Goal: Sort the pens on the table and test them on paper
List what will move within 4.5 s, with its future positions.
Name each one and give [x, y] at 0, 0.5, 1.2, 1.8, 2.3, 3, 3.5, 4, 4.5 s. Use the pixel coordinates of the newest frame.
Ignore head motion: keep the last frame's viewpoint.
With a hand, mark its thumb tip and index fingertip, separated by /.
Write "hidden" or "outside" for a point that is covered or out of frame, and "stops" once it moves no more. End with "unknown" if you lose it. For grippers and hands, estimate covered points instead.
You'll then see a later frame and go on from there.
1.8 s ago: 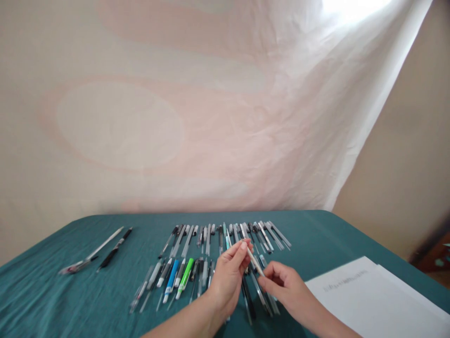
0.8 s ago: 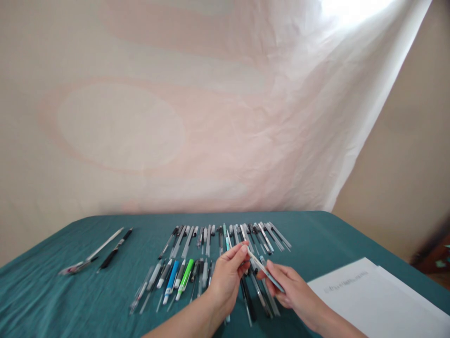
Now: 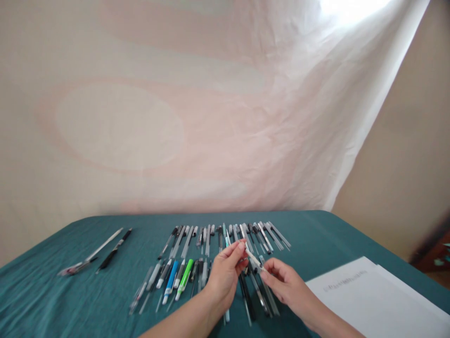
white and pale blue pen: [263, 269] [262, 271] [276, 264] [274, 276] [277, 284] stops
thin pen refill: hidden [235, 243] [227, 238] [233, 243] [247, 257] [253, 263] [283, 282] [284, 287] [284, 287]
left hand: [242, 245]/[245, 240] [224, 230]/[225, 227] [217, 225]/[217, 224] [222, 229]/[224, 228] [238, 240]/[240, 238] [235, 236]/[237, 233] [234, 238]/[238, 237] [242, 245]/[248, 246] [249, 249]/[253, 251]
right hand: [263, 270]/[266, 279] [262, 273]/[261, 277] [272, 264]/[284, 284] [275, 277]/[274, 274] [270, 265]/[271, 275] [268, 282]/[270, 289] [289, 285]/[293, 294] [281, 278]/[285, 284] [282, 281]/[285, 287]

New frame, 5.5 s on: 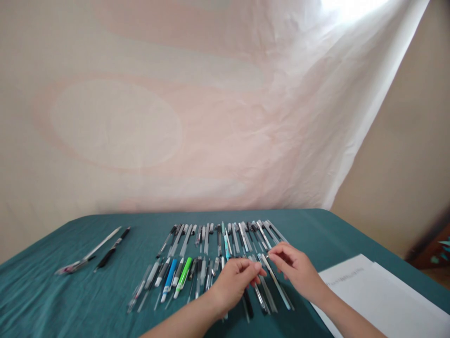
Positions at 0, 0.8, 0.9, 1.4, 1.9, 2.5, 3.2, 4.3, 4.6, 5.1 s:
black pen: [113, 248] [113, 248] [113, 248] [113, 248] [113, 248] [111, 250] [201, 228] [270, 252] stops
left hand: [260, 263]/[268, 278] [253, 254]/[263, 273] [253, 253]/[263, 272] [236, 233]/[246, 246] [183, 219]/[182, 219] [132, 235]/[130, 233] [206, 228]/[213, 223] [256, 242]/[256, 235] [250, 237]/[258, 234] [248, 238]/[254, 237]
right hand: [272, 257]/[271, 262] [272, 262]/[269, 267] [271, 265]/[269, 270] [273, 261]/[273, 268] [274, 265]/[277, 271] [273, 266]/[276, 273] [272, 265]/[274, 273] [278, 250]/[273, 265] [280, 248]/[276, 265] [273, 255]/[275, 267]

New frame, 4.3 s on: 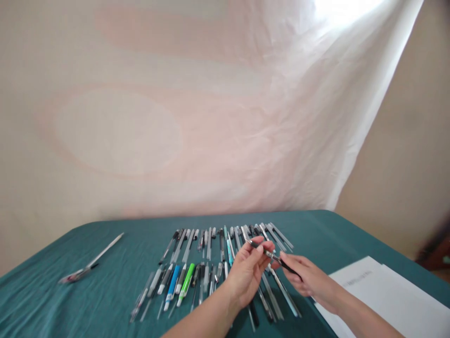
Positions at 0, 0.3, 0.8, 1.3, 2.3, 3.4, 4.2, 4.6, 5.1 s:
left hand: [260, 246]/[259, 239] [254, 242]/[261, 238] [252, 243]/[258, 241] [254, 243]/[258, 239] [256, 246]/[260, 242] [250, 239]/[254, 238] [256, 245]/[261, 243] [269, 257]/[274, 256] [263, 252]/[267, 251]
right hand: [282, 254]/[278, 270] [284, 252]/[281, 270] [278, 260]/[280, 272] [278, 259]/[280, 271] [275, 263]/[278, 269] [275, 267]/[279, 269] [278, 261]/[277, 269] stops

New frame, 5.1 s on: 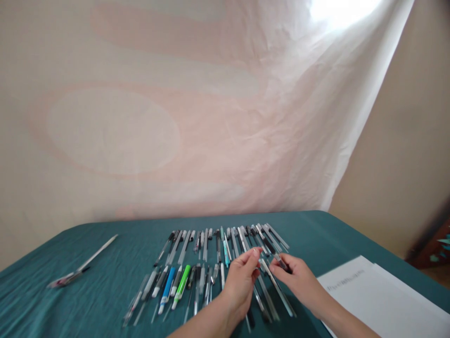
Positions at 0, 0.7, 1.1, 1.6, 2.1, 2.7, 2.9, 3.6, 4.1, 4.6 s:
black ink refill: hidden hidden hidden hidden hidden hidden hidden hidden [252, 245] [245, 239]
left hand: [259, 253]/[263, 251] [263, 257]/[262, 259] [264, 258]/[263, 260] [266, 261]/[264, 260] [273, 271]/[268, 269] [260, 263]/[261, 259] [260, 262]/[260, 259] [258, 250]/[257, 251] [239, 234]/[241, 237] [230, 226]/[233, 228]
right hand: [272, 264]/[275, 272] [275, 263]/[281, 272] [275, 261]/[280, 274] [276, 256]/[280, 268] [270, 266]/[270, 272] [277, 265]/[280, 272] [277, 267]/[278, 272] [273, 263]/[282, 279] [273, 263]/[283, 280] [279, 254]/[277, 258]

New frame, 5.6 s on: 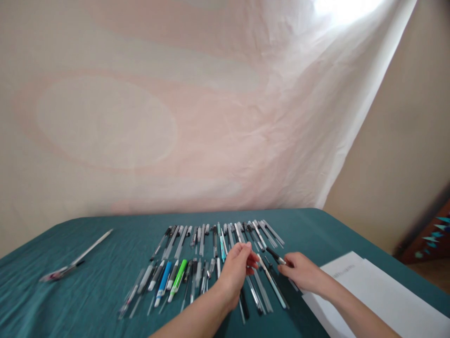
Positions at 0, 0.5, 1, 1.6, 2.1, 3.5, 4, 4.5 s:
black pen: [283, 266] [287, 267] [278, 275] stops
left hand: [250, 243]/[253, 255] [251, 244]/[254, 257] [253, 245]/[256, 258] [256, 246]/[259, 255] [258, 290]/[255, 309] [258, 316]/[264, 298] [256, 318]/[264, 300] [252, 315]/[262, 299]
right hand: [279, 266]/[288, 273] [277, 262]/[287, 278] [276, 266]/[287, 278] [277, 264]/[286, 276] [276, 253]/[277, 260] [277, 256]/[269, 251] [277, 254]/[275, 259] [283, 239]/[280, 235]

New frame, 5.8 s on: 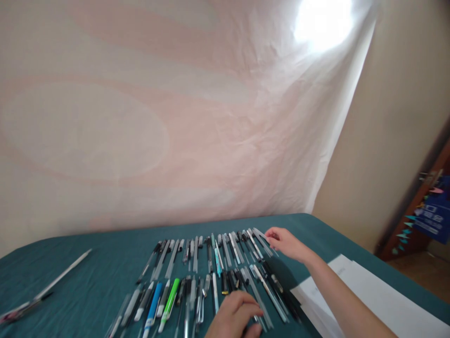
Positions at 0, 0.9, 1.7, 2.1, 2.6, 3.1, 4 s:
frosted translucent pen barrel: [266, 239] [232, 283] [229, 280] [233, 283] [228, 279] stops
black ink refill: hidden hidden [274, 239] [276, 253] [280, 283] [262, 280] [236, 278]
left hand: [258, 324]/[265, 315] [224, 276]/[230, 280] [221, 275]/[227, 277] [222, 274]/[230, 277] [220, 273]/[226, 274] stops
right hand: [266, 239]/[265, 240] [271, 239]/[270, 243] [276, 242]/[278, 245] [291, 264]/[288, 267] [306, 287]/[308, 296] [287, 285]/[284, 290] [265, 236]/[260, 233]

